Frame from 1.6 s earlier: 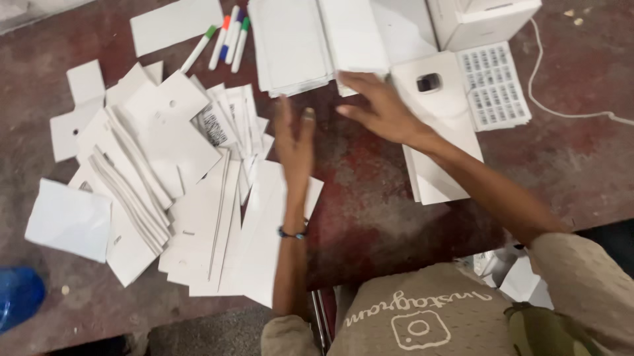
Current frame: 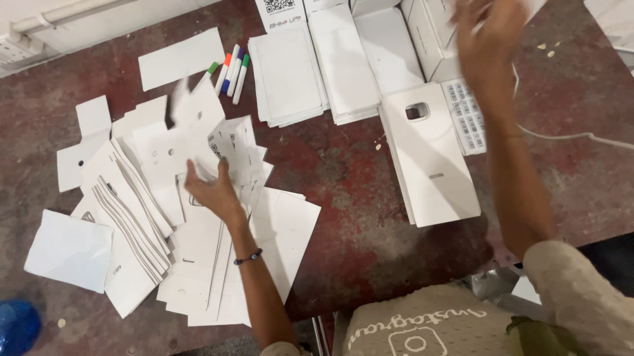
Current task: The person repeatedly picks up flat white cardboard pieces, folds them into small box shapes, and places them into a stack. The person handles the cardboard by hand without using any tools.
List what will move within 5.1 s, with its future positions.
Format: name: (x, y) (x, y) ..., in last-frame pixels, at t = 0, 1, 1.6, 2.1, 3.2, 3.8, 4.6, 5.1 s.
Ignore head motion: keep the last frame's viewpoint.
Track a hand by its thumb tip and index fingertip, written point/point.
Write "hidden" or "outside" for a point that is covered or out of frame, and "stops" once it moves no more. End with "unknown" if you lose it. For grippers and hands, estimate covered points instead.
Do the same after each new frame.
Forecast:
T-shaped white cardboard piece with round hole: (196, 124) (442, 123) (433, 132) (393, 151) (348, 184) (344, 186) (341, 179) (341, 179)
left hand: (225, 157)/(186, 159) (451, 196)/(426, 157) (437, 183)/(407, 155) (389, 192)/(362, 164) (344, 210)/(322, 189) (340, 214)/(317, 193) (235, 237)/(195, 229) (234, 234)/(214, 225)
right hand: outside (464, 159)/(462, 141) (459, 177)/(491, 138) (421, 202)/(452, 164) (373, 235)/(375, 202) (369, 222)/(368, 203) (250, 223)/(245, 202) (249, 219)/(247, 192)

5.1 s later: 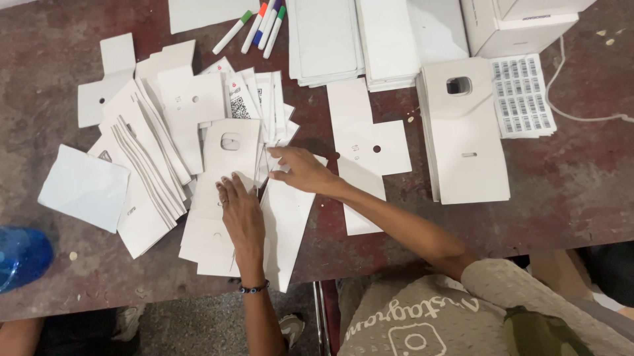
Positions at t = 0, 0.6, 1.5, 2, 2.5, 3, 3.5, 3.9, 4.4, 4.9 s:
rectangular white card with window and slot: (226, 186) (249, 118) (485, 124) (482, 126) (473, 127) stops
rectangular white card with window and slot: hidden (235, 189) (235, 189) (235, 189) (235, 189) (235, 189) (238, 177) (249, 181) (253, 155) (389, 101)
left hand: (251, 189)/(232, 176) (260, 173)/(248, 154) (529, 160)/(525, 122) (493, 157)/(466, 122) (489, 163)/(460, 125) (486, 155)/(453, 120) (247, 153)/(226, 143) (249, 173)/(225, 169) (228, 167)/(224, 157) (369, 131)/(347, 100)
right hand: (269, 175)/(269, 148) (293, 170)/(290, 140) (521, 156)/(496, 146) (517, 132)/(524, 106) (504, 148)/(511, 123) (503, 141)/(517, 114) (305, 186)/(297, 154) (282, 204)/(277, 170) (280, 199)/(275, 165) (426, 134)/(435, 97)

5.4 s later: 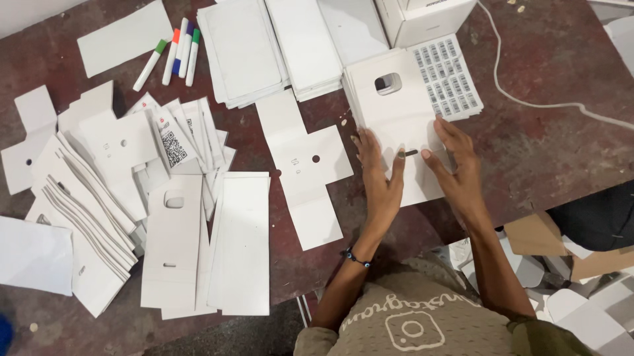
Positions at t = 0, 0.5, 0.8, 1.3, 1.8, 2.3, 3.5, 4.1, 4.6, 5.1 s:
rectangular white card with window and slot: (172, 242) (172, 242) (172, 242) (172, 242) (171, 237) (180, 240) (223, 153) (400, 127) stops
left hand: (402, 151)/(366, 127) (406, 150)/(371, 126) (406, 151)/(372, 127) (349, 164)/(329, 140) (154, 234)/(142, 237) (153, 229)/(151, 240) (215, 198)/(194, 183) (398, 162)/(371, 136) (408, 161)/(377, 132) (412, 163)/(380, 132)
right hand: (424, 154)/(435, 124) (418, 154)/(428, 125) (417, 154)/(427, 127) (382, 153)/(389, 119) (216, 256)/(207, 226) (215, 259)/(210, 228) (271, 215)/(264, 172) (420, 157)/(423, 127) (411, 158)/(416, 128) (412, 157)/(417, 125)

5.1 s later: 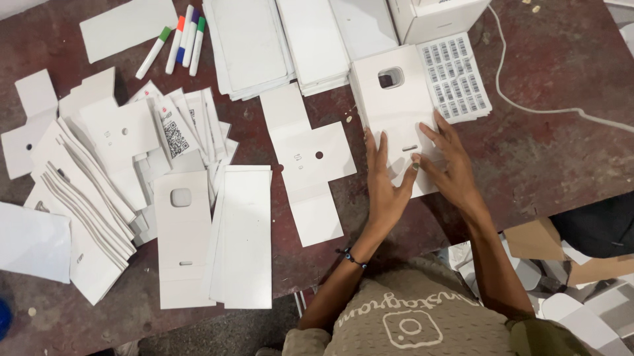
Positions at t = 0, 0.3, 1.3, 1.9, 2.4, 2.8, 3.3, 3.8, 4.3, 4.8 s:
rectangular white card with window and slot: (184, 239) (184, 239) (184, 236) (153, 239) (243, 112) (409, 120) (411, 128) (405, 125) stops
T-shaped white cardboard piece with round hole: (113, 138) (113, 138) (113, 138) (113, 138) (113, 138) (113, 138) (113, 138) (113, 138) (113, 138) (131, 118)
left hand: (415, 164)/(384, 131) (415, 166)/(383, 129) (163, 232)/(154, 241) (125, 242)/(103, 226) (220, 132)/(191, 110) (398, 126)/(369, 99) (409, 138)/(369, 116) (336, 140)/(302, 119) (151, 164)/(116, 156) (171, 172)/(146, 152)
right hand: (415, 157)/(421, 125) (415, 158)/(420, 124) (214, 267)/(202, 226) (205, 261)/(191, 219) (282, 141)/(292, 89) (427, 134)/(446, 95) (426, 139)/(439, 102) (365, 135)/(374, 94) (186, 151)/(175, 123) (176, 149)/(178, 125)

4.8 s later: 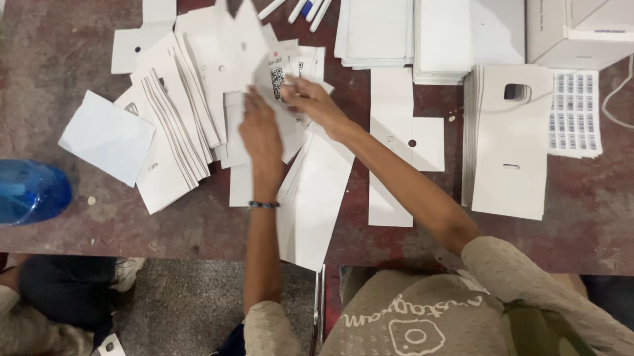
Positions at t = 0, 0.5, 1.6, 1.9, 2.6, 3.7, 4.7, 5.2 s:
T-shaped white cardboard piece with round hole: (248, 54) (328, 75) (395, 148) (399, 148) stops
pale bluish-white paper sheet: (107, 137) (107, 137) (107, 137) (107, 137) (105, 134) (358, 16) (388, 11) (386, 26)
left hand: (261, 118)/(248, 90) (359, 145)/(333, 109) (416, 221)/(393, 190) (409, 217)/(385, 182) (140, 163)/(108, 174) (358, 66)/(367, 37) (325, 6)/outside outside
right hand: (283, 95)/(286, 75) (359, 87)/(371, 55) (425, 172)/(440, 140) (416, 163)/(428, 131) (273, 164)/(267, 140) (380, 45)/(402, 13) (396, 56)/(390, 44) (396, 57)/(390, 43)

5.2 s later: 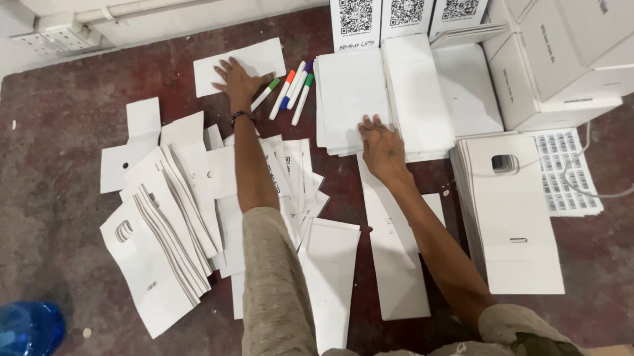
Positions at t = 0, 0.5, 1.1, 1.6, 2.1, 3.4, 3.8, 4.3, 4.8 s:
long white paper sheet: (240, 67) (229, 58) (368, 104) (366, 103) (355, 96) (352, 104) stops
fanned pile of white cards with windows: (154, 259) (154, 259) (154, 259) (154, 259) (154, 259) (164, 219) (165, 219) (191, 206) (191, 206)
rectangular white card with window and slot: hidden hidden hidden hidden hidden (191, 196) (221, 194) (274, 149) (468, 184)
left hand: (275, 76)/(229, 58) (238, 58)/(230, 56) (325, 114)/(358, 89) (347, 123)/(344, 100) (356, 137)/(345, 108) (207, 220)/(184, 223) (230, 221)/(214, 216) (286, 200)/(245, 172) (460, 264)/(426, 208)
right hand: (370, 138)/(362, 125) (366, 138)/(361, 126) (386, 109)/(411, 79) (377, 124)/(382, 103) (367, 131)/(364, 124) (231, 220)/(240, 189) (270, 212)/(267, 189) (333, 193)/(335, 162) (515, 255)/(528, 229)

